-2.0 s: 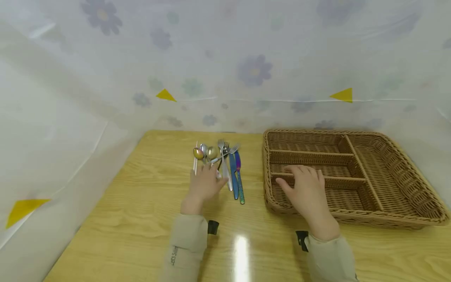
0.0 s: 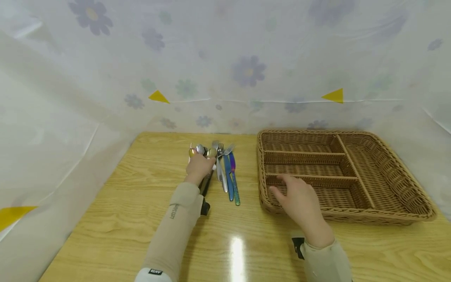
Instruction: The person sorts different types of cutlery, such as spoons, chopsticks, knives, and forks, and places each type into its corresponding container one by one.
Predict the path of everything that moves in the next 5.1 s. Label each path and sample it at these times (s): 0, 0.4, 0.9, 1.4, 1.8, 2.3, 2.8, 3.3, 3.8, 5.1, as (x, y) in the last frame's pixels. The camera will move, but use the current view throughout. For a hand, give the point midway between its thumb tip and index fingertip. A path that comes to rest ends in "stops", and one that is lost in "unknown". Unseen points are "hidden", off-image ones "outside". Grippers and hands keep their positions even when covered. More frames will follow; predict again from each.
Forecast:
white-handled silver spoon: hidden (213, 163) (213, 162) (214, 160) (225, 151) (237, 156) (251, 160) (254, 163) (259, 159) (292, 143)
left hand: (213, 162) (214, 161) (214, 162) (214, 161) (221, 161) (226, 161) (241, 159) (245, 165) (235, 169) (220, 170)
right hand: (277, 182) (278, 183) (277, 183) (277, 184) (285, 174) (278, 157) (263, 162) (267, 168) (277, 163) (308, 141)

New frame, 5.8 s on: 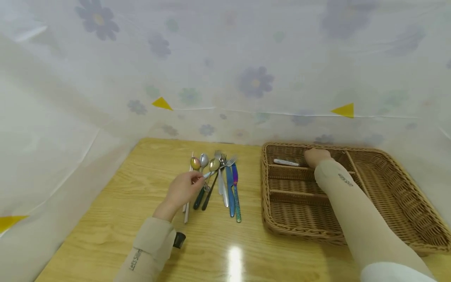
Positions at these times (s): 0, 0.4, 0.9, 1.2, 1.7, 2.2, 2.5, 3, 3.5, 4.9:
iridescent gold spoon: (199, 171) (199, 171) (199, 171) (199, 171) (195, 169) (194, 172) (192, 172) (195, 169) (198, 172) (215, 173)
left hand: (206, 179) (199, 178) (204, 176) (204, 171) (205, 172) (205, 173) (204, 176) (203, 174) (203, 173) (221, 166)
right hand: (313, 162) (317, 163) (316, 160) (315, 164) (316, 164) (318, 163) (319, 160) (320, 163) (320, 164) (303, 159)

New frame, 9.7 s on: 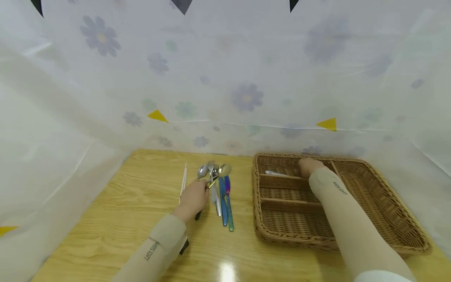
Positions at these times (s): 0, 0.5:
right hand: (304, 174) (290, 166)

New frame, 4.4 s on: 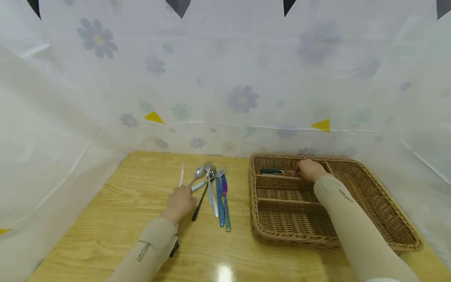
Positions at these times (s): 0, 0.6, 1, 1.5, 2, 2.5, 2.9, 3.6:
all-silver spoon: (191, 184) (191, 184) (191, 184) (191, 184) (194, 179) (194, 178) (194, 178) (208, 180)
left hand: (193, 198) (195, 198) (197, 195) (197, 193) (197, 193) (196, 191) (195, 191) (208, 179)
right hand: (299, 174) (303, 177) (305, 176) (305, 177) (305, 178) (304, 178) (304, 177) (281, 161)

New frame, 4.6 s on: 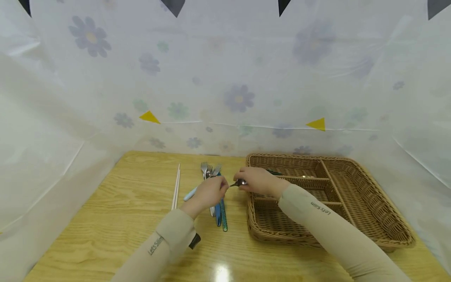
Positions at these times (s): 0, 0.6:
right hand: (239, 186) (250, 185)

